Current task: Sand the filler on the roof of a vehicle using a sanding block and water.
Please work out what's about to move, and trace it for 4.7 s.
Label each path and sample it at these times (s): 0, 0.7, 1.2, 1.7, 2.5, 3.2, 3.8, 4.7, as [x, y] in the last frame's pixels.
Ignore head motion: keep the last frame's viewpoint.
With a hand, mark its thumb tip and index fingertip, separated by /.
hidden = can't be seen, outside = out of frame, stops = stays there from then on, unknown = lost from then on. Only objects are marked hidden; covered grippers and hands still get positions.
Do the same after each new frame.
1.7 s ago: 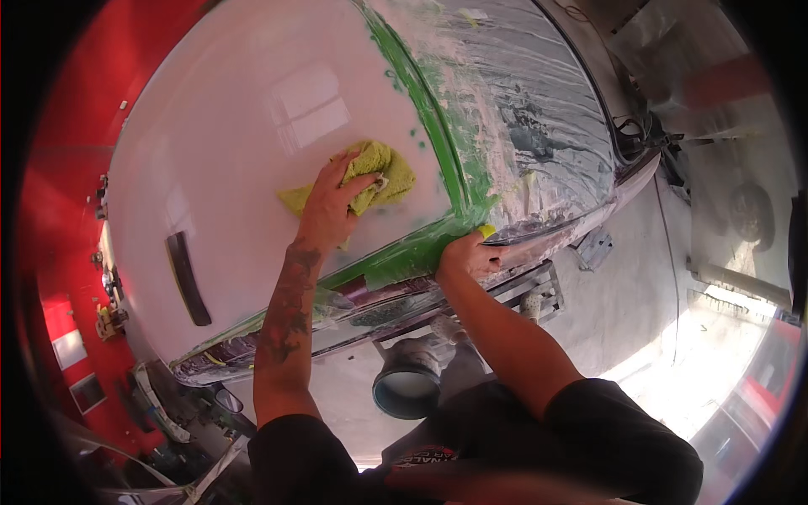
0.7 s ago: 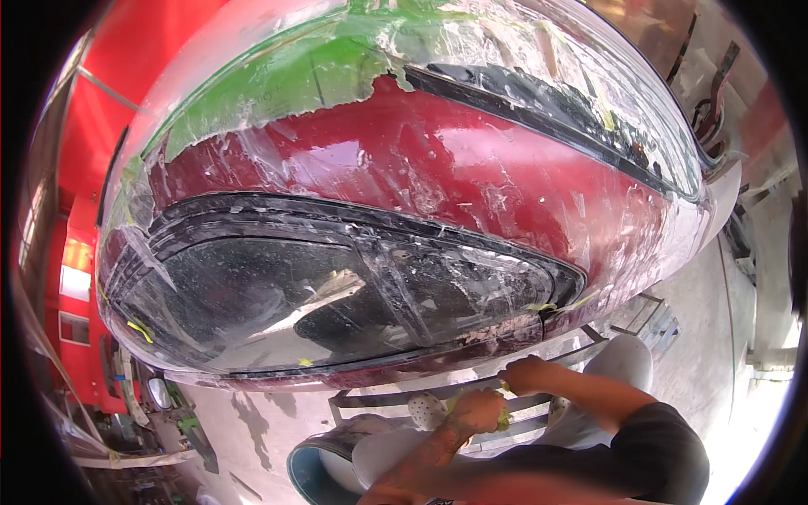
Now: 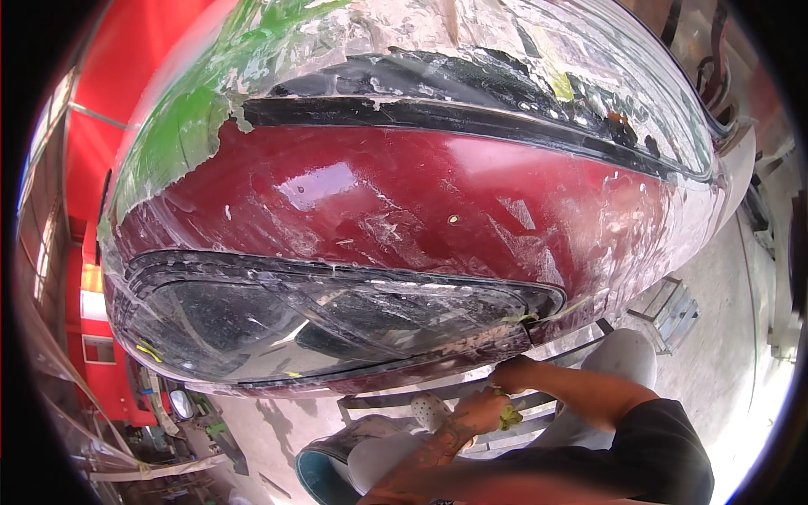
yellow-green cloth: [509, 415] [520, 407] [518, 410] [519, 413] [515, 406] [514, 403] [506, 398] [509, 397]
left hand: [499, 418]/[503, 407] [508, 404]/[512, 394] [505, 412]/[509, 402] [508, 416]/[511, 408] [502, 408]/[508, 397] [497, 406]/[510, 391] [487, 404]/[503, 390] [488, 403]/[503, 384]
right hand: [502, 390]/[501, 386] [518, 389]/[514, 379] [519, 393]/[508, 384] [523, 389]/[513, 385] [513, 388]/[508, 382] [508, 386]/[503, 379] [489, 385]/[485, 376] [489, 381]/[485, 374]

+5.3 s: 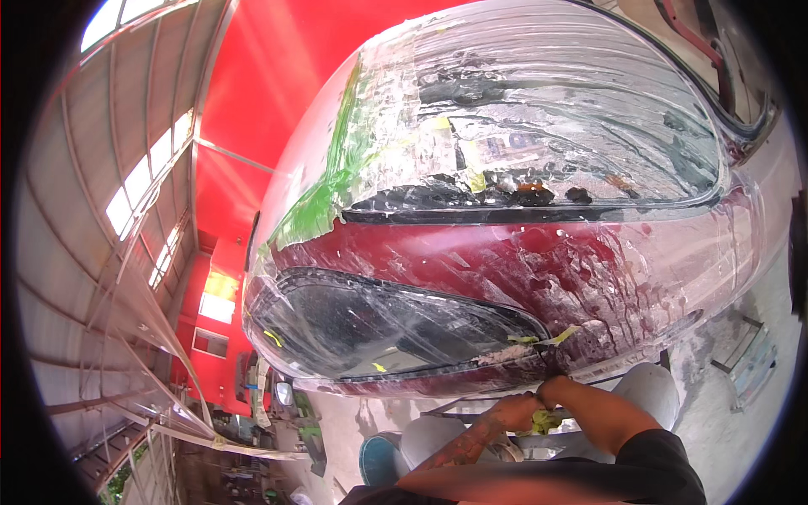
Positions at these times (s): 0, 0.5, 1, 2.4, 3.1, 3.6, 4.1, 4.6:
yellow-green cloth: [544, 420] [536, 421] [416, 425] [241, 235] stops
left hand: [527, 422]/[546, 408] [515, 427]/[533, 412] [394, 432]/[410, 415] [283, 162]/[293, 149] [286, 153]/[301, 139] [301, 133]/[316, 115] [271, 160]/[281, 140] [267, 214]/[275, 194]
right hand: [548, 410]/[545, 404] [550, 414]/[549, 407] [389, 343]/[377, 323] [337, 216]/[339, 183] [332, 223]/[338, 191] [332, 228]/[341, 196] stops

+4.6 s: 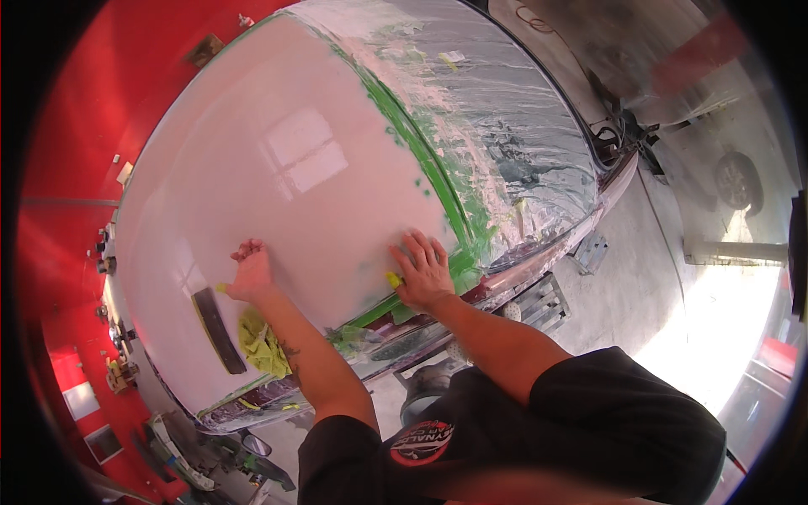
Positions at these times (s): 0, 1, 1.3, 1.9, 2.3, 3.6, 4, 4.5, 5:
yellow-green cloth: [261, 342] [264, 290] [317, 228] [153, 305] [179, 327] stops
long black sanding block: [218, 331] [218, 331] [218, 331] [218, 331] [210, 324] [336, 254] [350, 239] [345, 264] [344, 307]
left hand: [217, 286]/[229, 256] [280, 286]/[255, 280] [335, 225]/[320, 204] [154, 307]/[131, 295] [230, 324]/[210, 313] [336, 259]/[331, 225] [342, 242]/[335, 211] [333, 268]/[322, 239] [339, 313]/[344, 286]
right hand: [397, 281]/[393, 247] [405, 271]/[401, 241] [407, 268]/[403, 238] [409, 266]/[407, 237] [403, 269]/[402, 240] [410, 271]/[402, 242] [407, 274]/[398, 245] [408, 279]/[399, 248] [410, 273]/[399, 244]

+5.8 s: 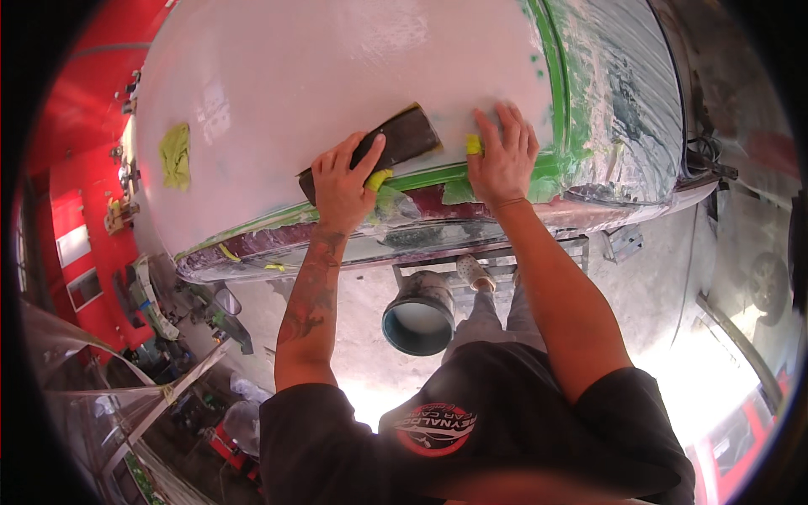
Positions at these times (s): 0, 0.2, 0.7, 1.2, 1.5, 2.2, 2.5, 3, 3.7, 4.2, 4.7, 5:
long black sanding block: [369, 153] [313, 103] [325, 99] [342, 138] [314, 174] [360, 161] [337, 171] [301, 179] [343, 166] [301, 188] [284, 190] [372, 144]
left hand: [353, 165]/[368, 128] [327, 127]/[336, 89] [342, 123]/[350, 82] [332, 157]/[345, 122] [312, 194]/[327, 163] [343, 186]/[378, 156] [332, 193]/[360, 165] [303, 197]/[319, 169] [342, 185]/[366, 156] [309, 204]/[321, 178] [290, 204]/[301, 177] [365, 163]/[400, 134]
right hand: [473, 149]/[474, 113] [470, 148]/[471, 112] [473, 147]/[472, 113] [478, 148]/[478, 111] [472, 147]/[473, 112] [475, 141]/[480, 114] [472, 139]/[477, 112] [473, 140]/[478, 113] [471, 137]/[482, 111] [470, 139]/[481, 112] [467, 138]/[480, 111] [477, 136]/[492, 108]

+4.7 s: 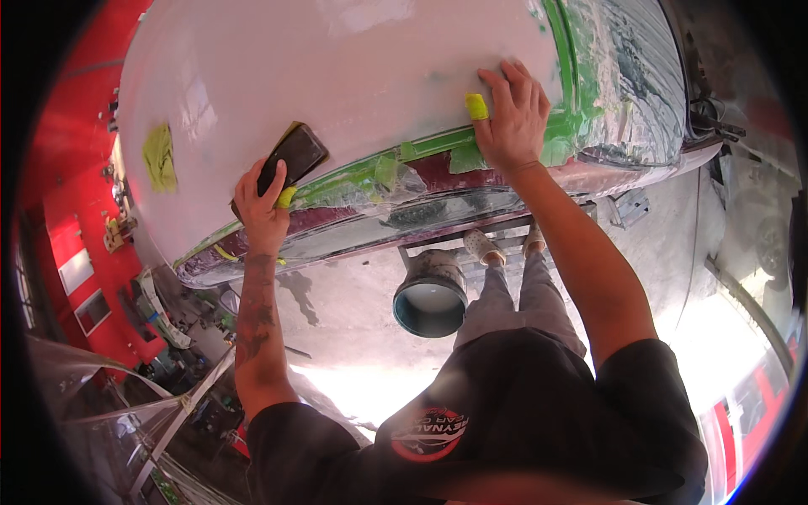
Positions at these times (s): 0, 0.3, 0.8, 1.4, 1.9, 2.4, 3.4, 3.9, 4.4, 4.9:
long black sanding block: [278, 173] [371, 113] [424, 90] [412, 101] [292, 137] [251, 162] [415, 121] [365, 111] [252, 159] [350, 132]
left hand: [287, 189]/[295, 157] [364, 136]/[400, 101] [419, 118]/[456, 88] [412, 120]/[441, 90] [314, 150]/[308, 114] [277, 165]/[263, 139] [415, 147]/[446, 117] [378, 127]/[392, 93] [276, 165]/[264, 137] [349, 146]/[367, 112]
right hand: [474, 100]/[485, 71] [483, 98]/[498, 67] [491, 100]/[505, 65] [492, 99]/[513, 60] [479, 100]/[504, 61] [483, 96]/[509, 59] [495, 99]/[529, 62] [476, 106]/[512, 63] [476, 100]/[505, 62] [497, 94]/[522, 61]

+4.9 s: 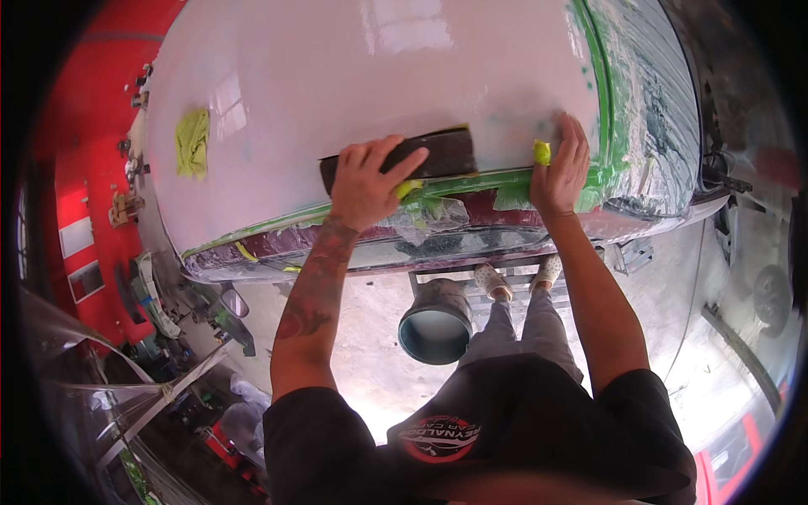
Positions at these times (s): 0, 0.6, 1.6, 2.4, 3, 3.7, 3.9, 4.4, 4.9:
long black sanding block: [396, 158] [334, 94] [345, 51] [297, 174] [299, 179] [395, 163] [359, 169] [430, 128] [457, 124]
left hand: [392, 171]/[417, 141] [345, 110]/[352, 76] [362, 68]/[366, 33] [296, 195]/[303, 165] [299, 197]/[312, 168] [385, 185]/[421, 161] [350, 190]/[376, 166] [416, 148]/[460, 124] [458, 144]/[498, 123]
right hand: [536, 142]/[562, 115] [522, 146]/[542, 118] [514, 150]/[530, 119] [515, 150]/[536, 119] [518, 140]/[549, 109] [524, 136]/[550, 106] [528, 141]/[555, 112] stops

